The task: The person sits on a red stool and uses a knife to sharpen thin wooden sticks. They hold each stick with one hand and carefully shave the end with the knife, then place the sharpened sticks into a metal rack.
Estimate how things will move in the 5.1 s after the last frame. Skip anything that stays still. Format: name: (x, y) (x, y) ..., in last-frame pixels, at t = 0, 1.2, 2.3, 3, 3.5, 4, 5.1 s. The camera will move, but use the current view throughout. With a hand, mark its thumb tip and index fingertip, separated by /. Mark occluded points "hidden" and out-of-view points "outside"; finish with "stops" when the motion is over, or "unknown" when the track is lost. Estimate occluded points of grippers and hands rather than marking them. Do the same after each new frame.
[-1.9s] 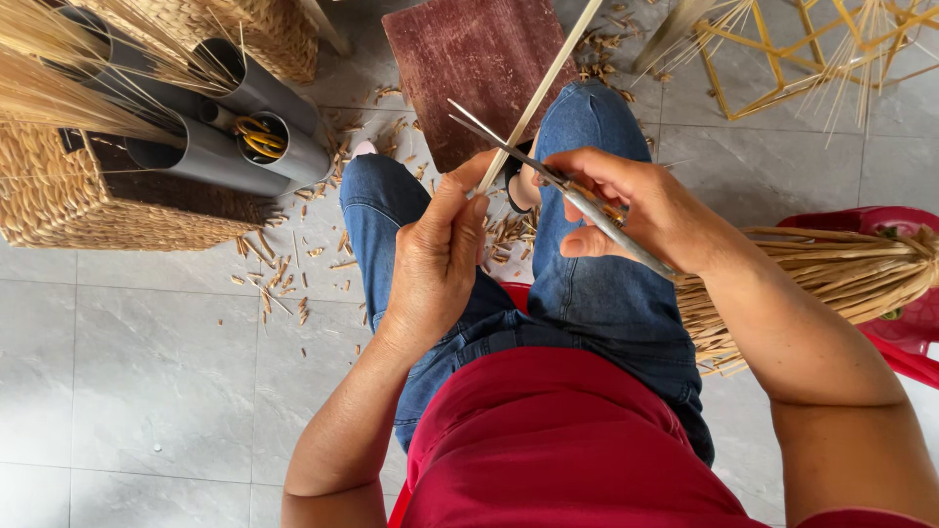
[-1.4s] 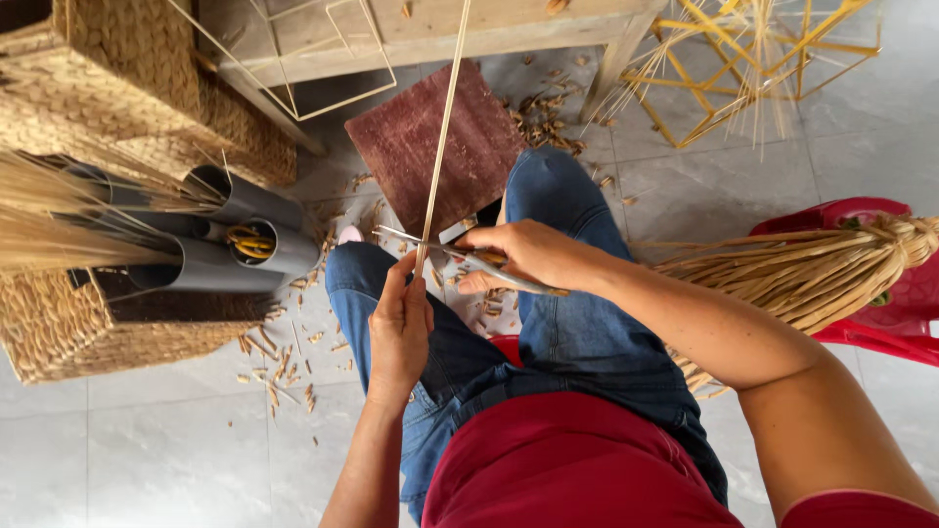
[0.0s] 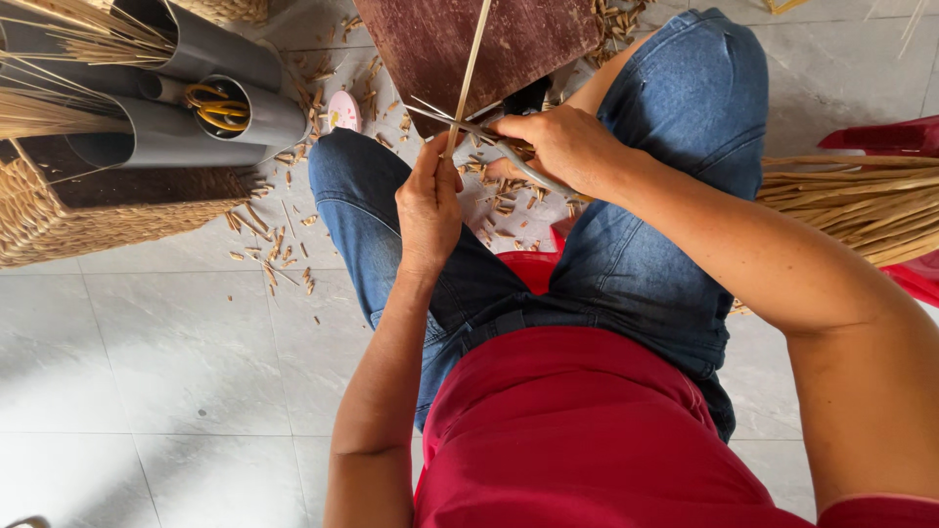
metal scissors: (496, 144) (491, 142) (556, 29) (536, 8) stops
thin wooden stick: (475, 51) (396, 26) (396, 26) outside outside outside outside
flat wooden stick: (450, 144) (447, 139) (406, 291) (82, 243) (123, 64) outside outside
flat wooden stick: hidden hidden (406, 291) (82, 243) (122, 67) outside outside
left hand: (446, 157)/(449, 135) (441, 158)/(452, 134) (402, 171)/(423, 164) outside unknown
right hand: (489, 180)/(493, 145) (483, 176)/(491, 143) outside (400, 18)/(399, 18) outside outside outside

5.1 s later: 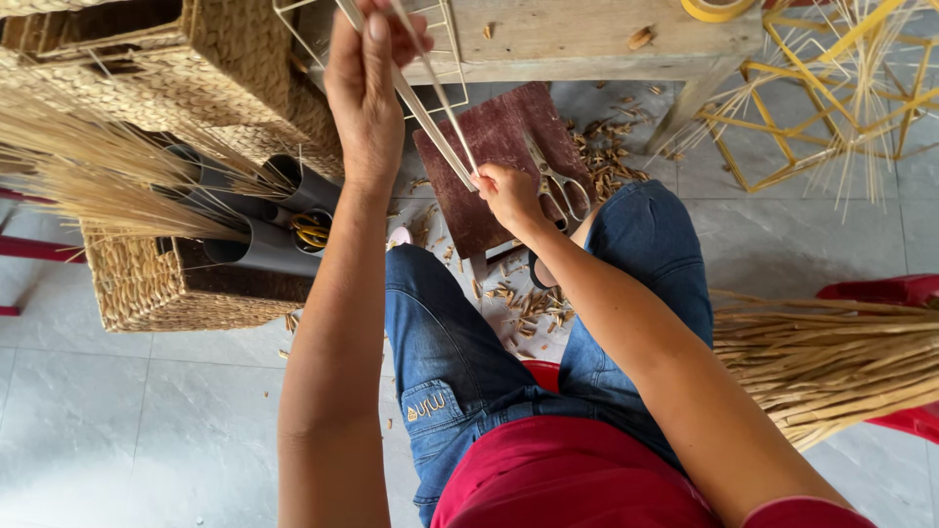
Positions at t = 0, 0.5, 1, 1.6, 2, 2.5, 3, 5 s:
thin wooden stick: (437, 85) (513, 122) (506, 97) (506, 97) (493, 121) (494, 181) stops
flat wooden stick: (406, 95) (389, 117) (439, 196) (500, 191) (546, 159) (528, 141) (527, 151) (510, 152)
flat wooden stick: (403, 98) (389, 119) (436, 197) (498, 191) (543, 159) (529, 141) (529, 150) (508, 151)
left hand: (375, 35)/(400, 18) (425, 133)/(432, 124) (460, 222)/(467, 209) (514, 193)/(515, 173) (493, 221)/(490, 204) (480, 236)/(468, 220) (491, 229)/(473, 209) (308, 238)/(304, 239)
right hand: (470, 172)/(467, 172) (495, 149)/(492, 152) (488, 148)/(494, 133) (514, 270)/(497, 273) (532, 198)/(519, 202) (512, 155)/(509, 152) (516, 166)/(532, 152) unknown

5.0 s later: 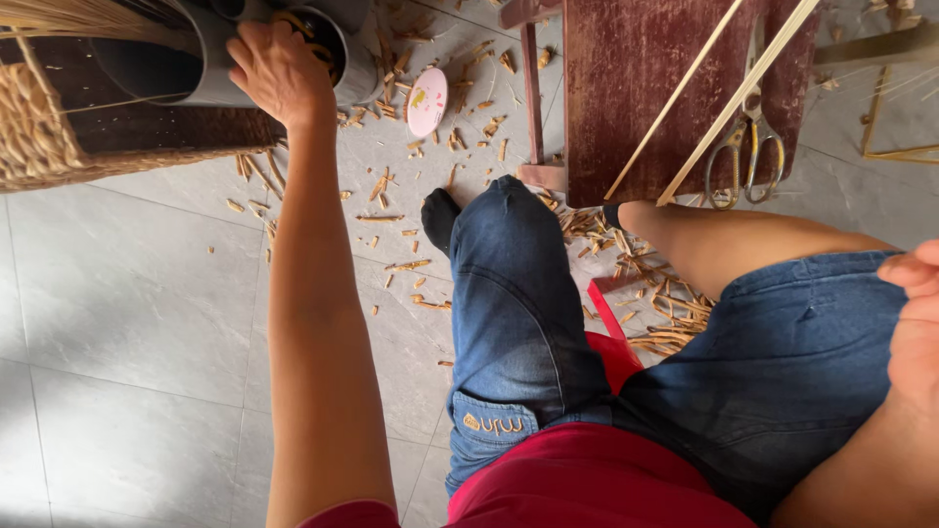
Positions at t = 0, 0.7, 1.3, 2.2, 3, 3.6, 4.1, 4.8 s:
black-handled knife: hidden hidden (292, 27) (871, 205) (932, 214) (912, 277) (828, 508) (823, 412)
flat wooden stick: (738, 100) (738, 100) (738, 100) (738, 100) outside (837, 93) (511, 391) (439, 452)
left hand: (291, 32)/(282, 28) (285, 16)/(280, 23) (294, 26)/(257, 9) (721, 252)/(726, 234) (674, 63)/(648, 62) (741, 241)/(731, 229) (639, 417)/(626, 403) outside

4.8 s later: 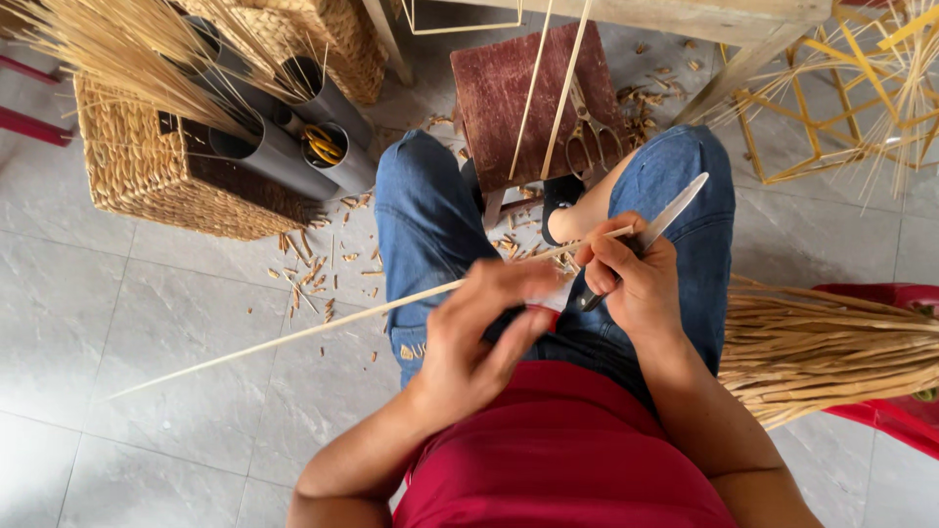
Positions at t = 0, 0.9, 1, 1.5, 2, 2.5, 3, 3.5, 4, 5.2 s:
black-handled knife: (641, 242) (630, 320) (623, 331) (596, 351) (599, 368) (598, 377) (609, 392) (612, 392) (618, 391) (631, 392)
flat wooden stick: (374, 311) (456, 296) (458, 297) (458, 287) (471, 285) (471, 278) (476, 283) (473, 283) (484, 284) (488, 301)
left hand: (542, 322)/(548, 285) (550, 275)/(567, 258) (550, 285)/(567, 270) (543, 308)/(543, 287) (546, 329)/(551, 310) (545, 335)/(548, 312) (555, 342)/(556, 324) (558, 344)/(560, 326) (574, 342)/(571, 326) (579, 354)/(581, 339)
right hand: (603, 238)/(600, 238) (631, 323)/(604, 283) (627, 334)/(590, 300) (612, 345)/(570, 286) (613, 365)/(564, 312) (609, 375)/(562, 326) (621, 391)/(577, 337) (621, 392)/(585, 339) (630, 393)/(593, 341) (646, 391)/(618, 366)

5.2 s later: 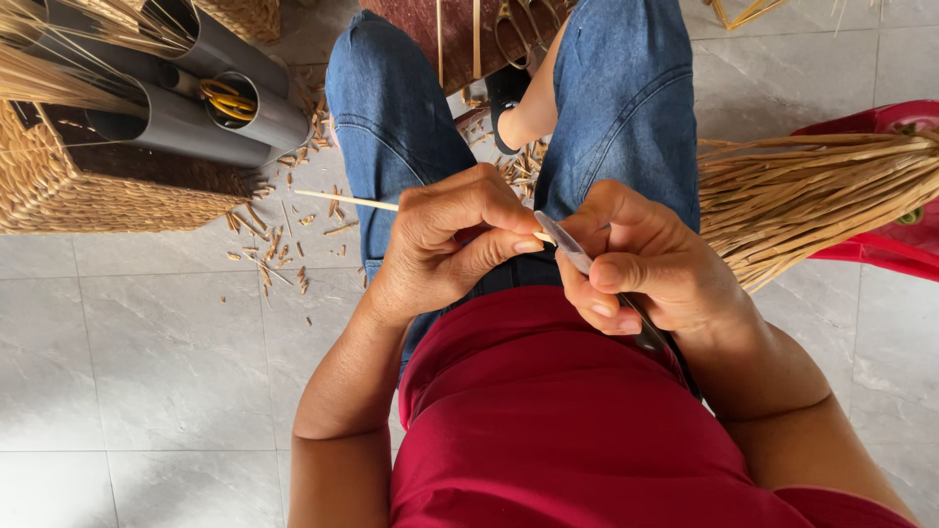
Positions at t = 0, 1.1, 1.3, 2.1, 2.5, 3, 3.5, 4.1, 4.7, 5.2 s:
black-handled knife: (596, 273) (572, 231) (584, 232) (567, 213) (562, 214) (556, 216) (556, 215) (554, 211) (571, 203) (577, 198)
flat wooden stick: (411, 210) (431, 218) (431, 228) (452, 221) (492, 200) (512, 192) (543, 183) (565, 170) (579, 161) (583, 156)
left hand: (535, 247)/(534, 230) (533, 221)/(537, 197) (517, 218)/(523, 210) (507, 202)/(516, 193) (516, 198)/(523, 186) (525, 194)/(532, 181) (516, 196)/(522, 187) (524, 190)/(532, 181) (520, 188)/(523, 182) (512, 186)/(514, 182)
right hand: (611, 268)/(577, 248) (584, 215)/(565, 196) (596, 217)/(568, 193) (568, 191)/(549, 174) (570, 186)/(544, 172) (562, 189)/(541, 182) (568, 185)/(543, 174) (559, 181)/(537, 176) (579, 180)/(554, 164) (590, 175)/(561, 153)

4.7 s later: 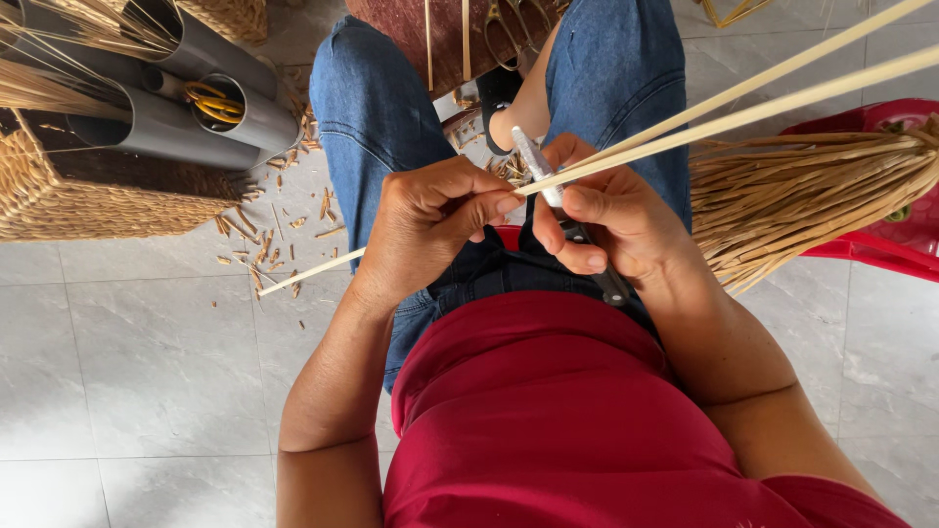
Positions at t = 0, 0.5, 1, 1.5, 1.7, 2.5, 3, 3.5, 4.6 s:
black-handled knife: (565, 216) (571, 210) (567, 204) (549, 210) (650, 129) (656, 51) (608, 145) (585, 186) (560, 216)
flat wooden stick: (572, 173) (577, 168) (584, 153) (592, 142) (623, 91) (566, 109) (550, 167) (560, 188) (550, 219)
left hand: (513, 201)/(516, 194) (505, 198)/(507, 195) (501, 195)/(505, 184) (510, 189)/(511, 172) (485, 174)/(473, 125) (466, 161)/(497, 127) (521, 196)/(542, 189) (520, 218)/(536, 226) (504, 252)/(511, 273)
right hand: (572, 192)/(547, 176) (584, 188)/(554, 165) (574, 177)/(554, 159) (557, 176)/(541, 173) (681, 102)/(677, 112) (625, 44)/(660, 28) (569, 147)/(618, 95) (570, 188)/(572, 146) (558, 228)/(552, 202)

